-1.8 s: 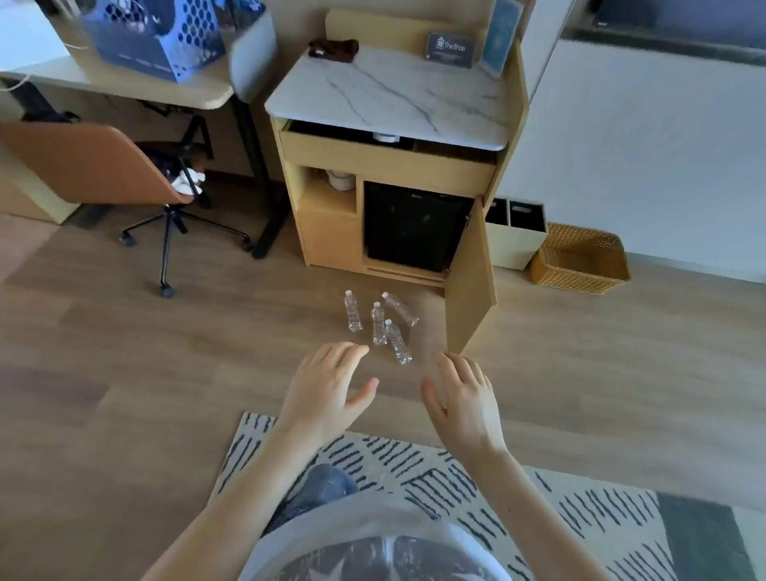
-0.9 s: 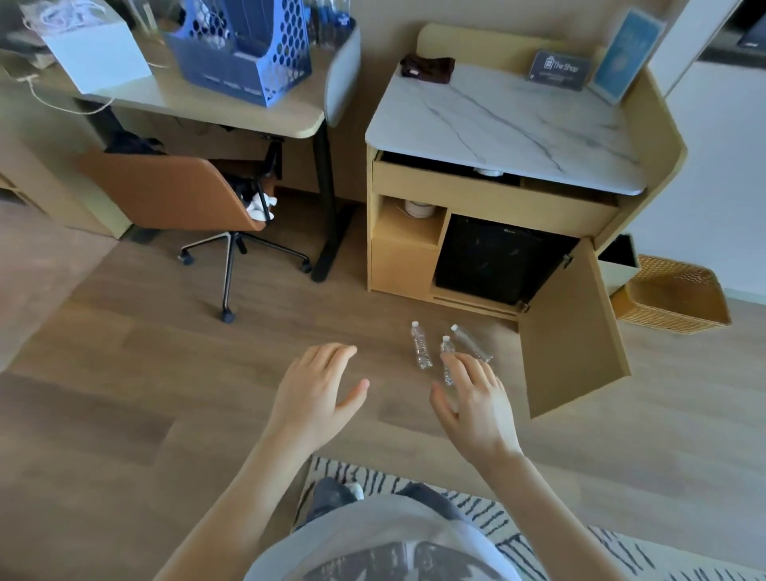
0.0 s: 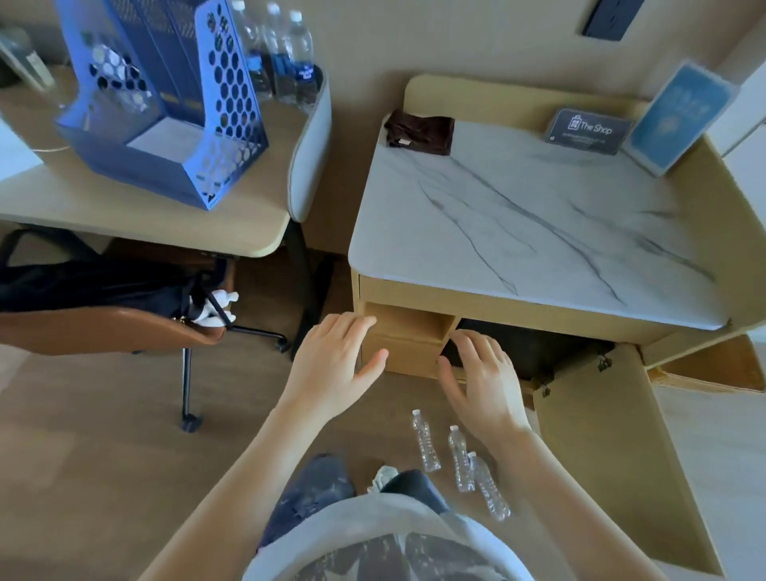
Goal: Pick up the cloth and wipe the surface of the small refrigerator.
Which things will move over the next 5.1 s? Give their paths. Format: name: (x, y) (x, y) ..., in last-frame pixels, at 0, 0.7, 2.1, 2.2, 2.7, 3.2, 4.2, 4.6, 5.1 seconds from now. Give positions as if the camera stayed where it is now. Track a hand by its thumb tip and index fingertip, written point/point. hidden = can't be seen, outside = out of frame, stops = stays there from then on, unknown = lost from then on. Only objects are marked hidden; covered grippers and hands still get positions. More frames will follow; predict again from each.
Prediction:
dark brown cloth: (419, 132) (419, 132) (414, 130) (415, 131) (415, 137) (419, 121) (395, 186) (335, 317) (401, 471)
left hand: (383, 349)/(369, 327) (357, 161)/(355, 161) (390, 118)/(385, 122) (391, 121)/(386, 124) (389, 131)/(386, 127) (388, 120)/(385, 120) (351, 186)/(352, 176) (291, 306)/(300, 284) (338, 390)/(356, 359)
right hand: (448, 358)/(455, 343) (407, 180)/(419, 175) (420, 129)/(427, 120) (419, 131)/(426, 121) (422, 146)/(427, 131) (415, 127)/(427, 110) (398, 183)/(408, 168) (344, 302)/(356, 289) (414, 452)/(435, 440)

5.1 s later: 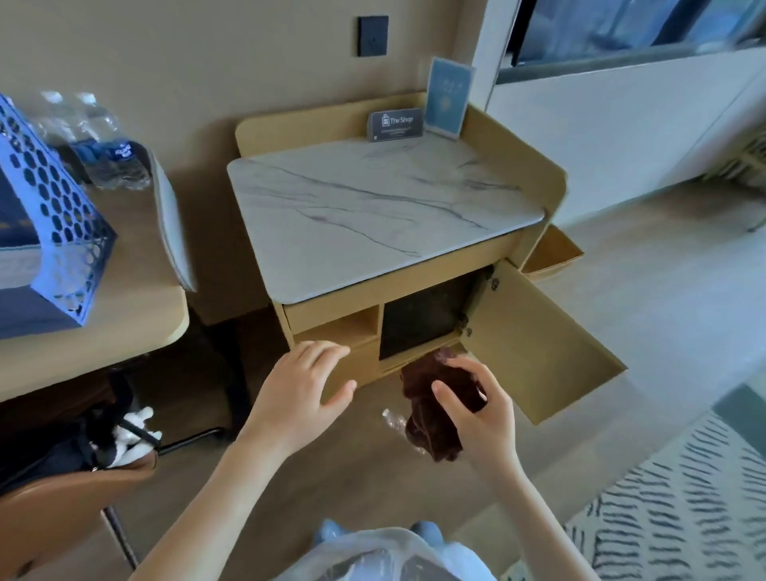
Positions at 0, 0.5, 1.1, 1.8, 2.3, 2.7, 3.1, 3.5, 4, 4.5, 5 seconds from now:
dark brown cloth: (438, 403) (666, 502) (657, 418) (576, 300) (586, 297) (548, 304) (476, 342) (449, 347) (441, 310) (430, 307) (415, 314)
left hand: (354, 380)/(348, 353) (548, 468)/(522, 435) (562, 417)/(532, 395) (502, 317)/(485, 301) (548, 315)/(525, 303) (521, 313)/(500, 307) (453, 343)/(441, 338) (437, 350)/(427, 342) (412, 310)/(407, 294) (398, 309)/(400, 297) (396, 309)/(395, 300)
right hand: (437, 386)/(447, 367) (655, 482)/(672, 462) (648, 402)/(660, 382) (568, 294)/(573, 274) (576, 293)/(573, 274) (541, 301)/(541, 286) (471, 340)/(471, 329) (447, 344)/(447, 337) (441, 302)/(450, 294) (433, 299)/(445, 288) (408, 311)/(414, 303)

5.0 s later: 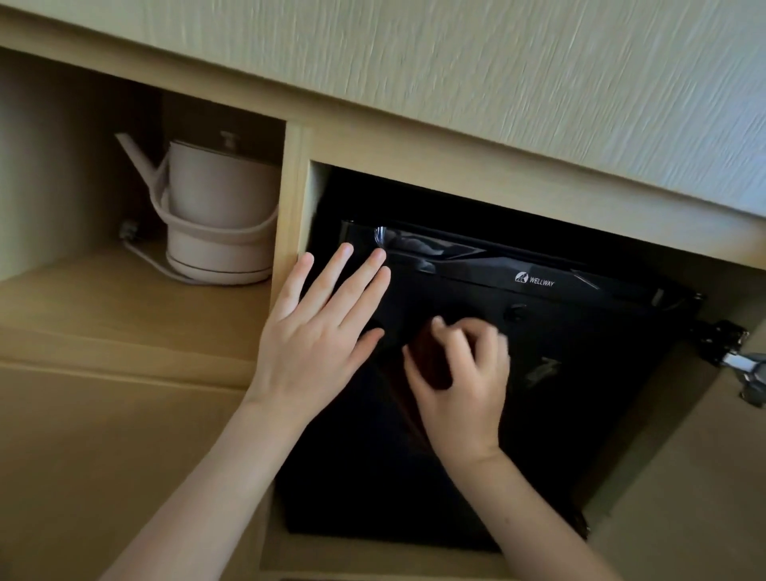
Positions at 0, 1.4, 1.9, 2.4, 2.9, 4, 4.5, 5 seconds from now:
dark brown cloth: (431, 371) (427, 327) (397, 332) (415, 351) (452, 361) (449, 413) (474, 387) (504, 380)
left hand: (372, 313)/(376, 260) (349, 319)/(368, 258) (339, 320)/(368, 259) (342, 320)/(368, 258) (347, 322)/(370, 259) (388, 338)/(412, 269) (401, 347)/(423, 276) (448, 327)/(464, 272)
right hand: (412, 349)/(438, 327) (424, 274)/(445, 254) (393, 279)/(417, 265) (409, 304)/(431, 287) (445, 310)/(470, 295) (430, 372)/(452, 362) (472, 337)/(497, 329) (497, 338)/(532, 333)

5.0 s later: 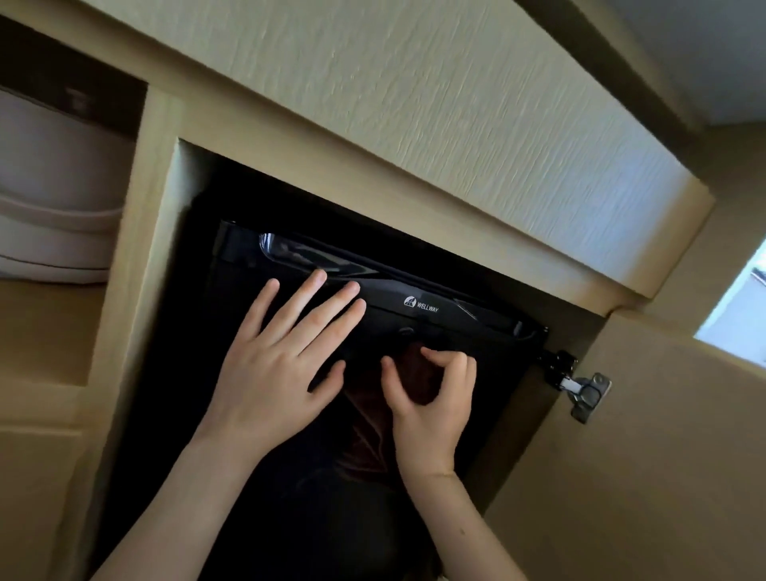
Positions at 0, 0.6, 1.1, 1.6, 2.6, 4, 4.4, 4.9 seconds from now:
dark brown cloth: (389, 405) (392, 405) (410, 393) (435, 384) (452, 431) (406, 462) (362, 496) (356, 490)
left hand: (338, 349)/(357, 292) (341, 338)/(354, 291) (339, 346)/(354, 292) (338, 359)/(355, 293) (337, 362)/(358, 293) (310, 383)/(326, 336) stops
right hand: (386, 361)/(418, 357) (397, 356)/(420, 359) (429, 348)/(448, 355) (464, 343)/(480, 356) (489, 395)/(494, 408) (432, 408)/(446, 420) (376, 444)/(398, 452) (372, 437)/(391, 443)

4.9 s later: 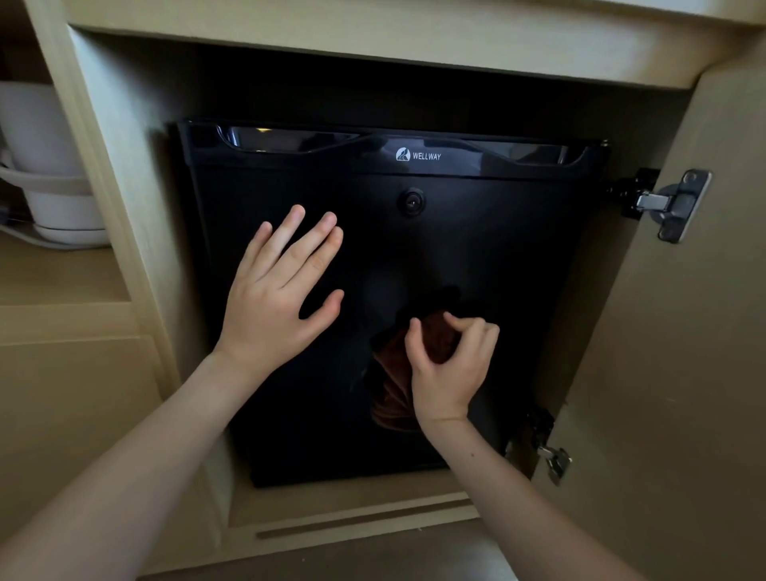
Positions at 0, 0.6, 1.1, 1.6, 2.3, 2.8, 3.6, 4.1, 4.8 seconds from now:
dark brown cloth: (410, 369) (393, 376) (380, 385) (389, 377) (396, 368) (507, 312) (498, 330) (489, 373) (479, 419)
right hand: (414, 318)/(440, 323) (384, 327)/(411, 328) (363, 344)/(391, 339) (366, 342)/(394, 335) (380, 321)/(413, 317) (521, 248)/(545, 256) (508, 292)/(536, 284) (491, 339)/(521, 330) (479, 392)/(504, 385)

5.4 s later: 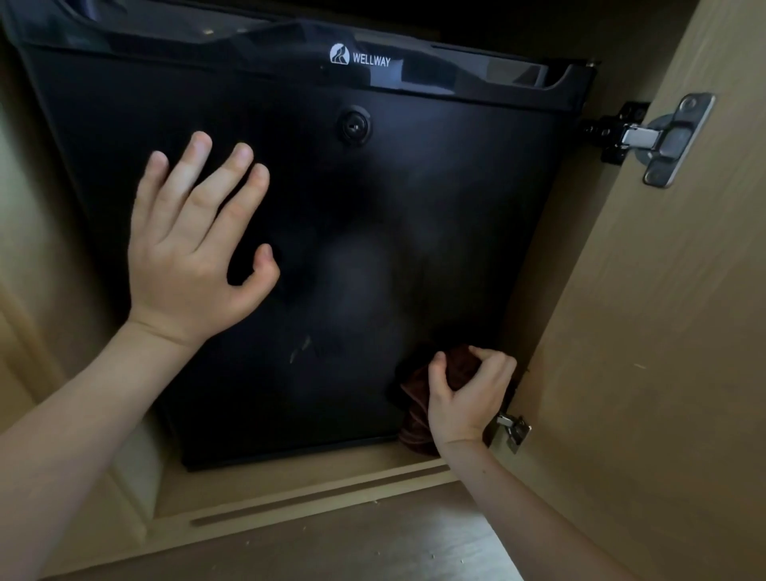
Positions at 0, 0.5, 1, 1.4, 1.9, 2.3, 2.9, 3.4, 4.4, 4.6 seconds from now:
dark brown cloth: (439, 393) (423, 311) (406, 268) (397, 297) (379, 363) (382, 403) (355, 374) (321, 291) (296, 401) (308, 419)
left hand: (258, 231)/(253, 162) (257, 228)/(253, 160) (256, 226)/(252, 161) (257, 230)/(255, 167) (255, 230)/(253, 166) (256, 228)/(252, 163) (256, 228)/(252, 162) (244, 226)/(252, 163) (230, 242)/(247, 185) (229, 244)/(246, 186)
right hand: (439, 352)/(465, 352) (418, 261)/(450, 264) (411, 210)/(446, 215) (395, 248)/(429, 245) (369, 324)/(403, 314) (359, 379)/(388, 361) (330, 337)/(358, 330) (307, 236)/(344, 237) (264, 374)/(292, 364) (261, 399)/(283, 385)

